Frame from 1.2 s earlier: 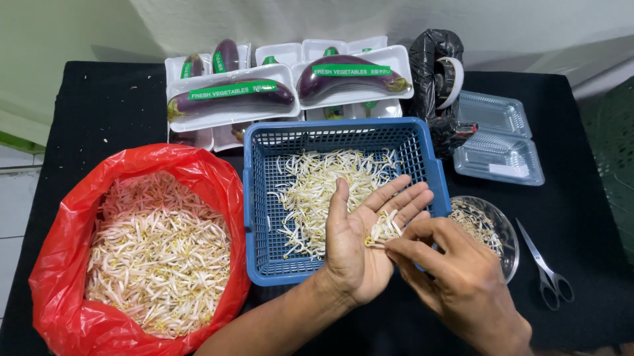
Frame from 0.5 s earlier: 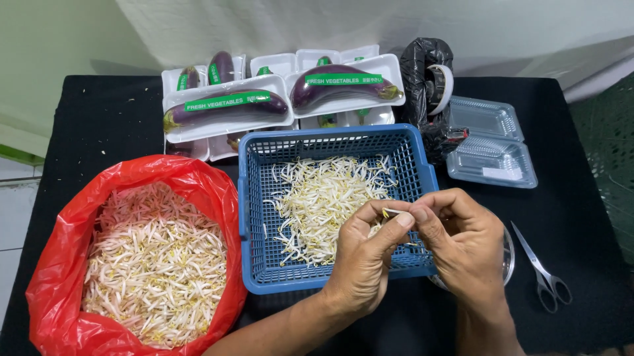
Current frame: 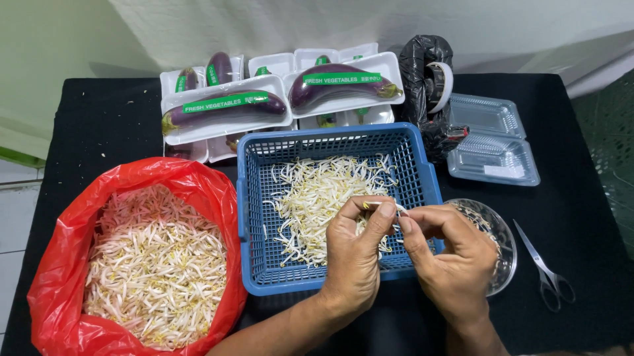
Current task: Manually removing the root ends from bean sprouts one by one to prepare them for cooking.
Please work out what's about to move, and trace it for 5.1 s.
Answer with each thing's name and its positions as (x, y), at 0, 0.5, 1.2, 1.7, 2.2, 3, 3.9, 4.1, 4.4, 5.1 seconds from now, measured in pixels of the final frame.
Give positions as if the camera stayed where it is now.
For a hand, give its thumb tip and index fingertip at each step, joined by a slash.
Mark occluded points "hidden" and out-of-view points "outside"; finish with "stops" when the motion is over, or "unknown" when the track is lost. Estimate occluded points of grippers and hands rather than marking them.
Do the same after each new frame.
handful of bean sprouts: (363, 226) (371, 232) (377, 231) (374, 234) (376, 233) (381, 241) (387, 244) (384, 242) (379, 238) (378, 244)
left hand: (391, 207)/(390, 205) (405, 217)/(405, 211) (339, 183)/(402, 179) (346, 189)/(395, 177) (412, 219)/(406, 217) (348, 185)/(412, 188) (405, 215)/(418, 211) (416, 226)/(419, 224) (363, 191)/(411, 198) (380, 204)/(408, 196)
right hand: (401, 219)/(404, 218) (405, 216)/(410, 220) (465, 245)/(458, 237) (399, 230)/(408, 232) (411, 221)/(413, 220) (447, 248)/(447, 235) (423, 233)/(429, 225) (423, 233)/(428, 211) (471, 254)/(465, 237) (412, 230)/(409, 229)

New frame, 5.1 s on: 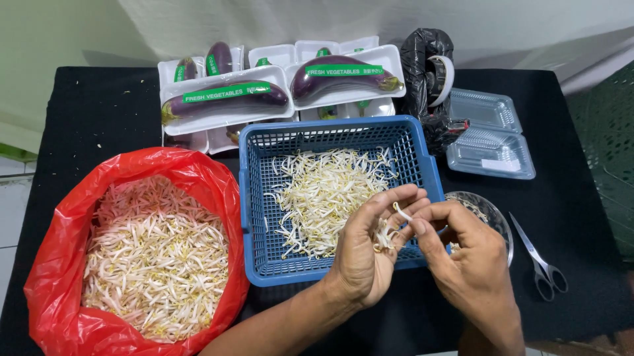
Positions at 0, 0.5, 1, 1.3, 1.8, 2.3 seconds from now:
left hand: (385, 197)/(412, 189) (405, 209)/(402, 208) (391, 198)/(399, 205) (351, 187)/(403, 188) (339, 176)/(409, 170) (358, 184)/(405, 180)
right hand: (417, 223)/(413, 222) (409, 217)/(410, 211) (448, 213)/(439, 224) (506, 235)/(500, 226) (407, 243)/(399, 222) (397, 234)/(395, 224)

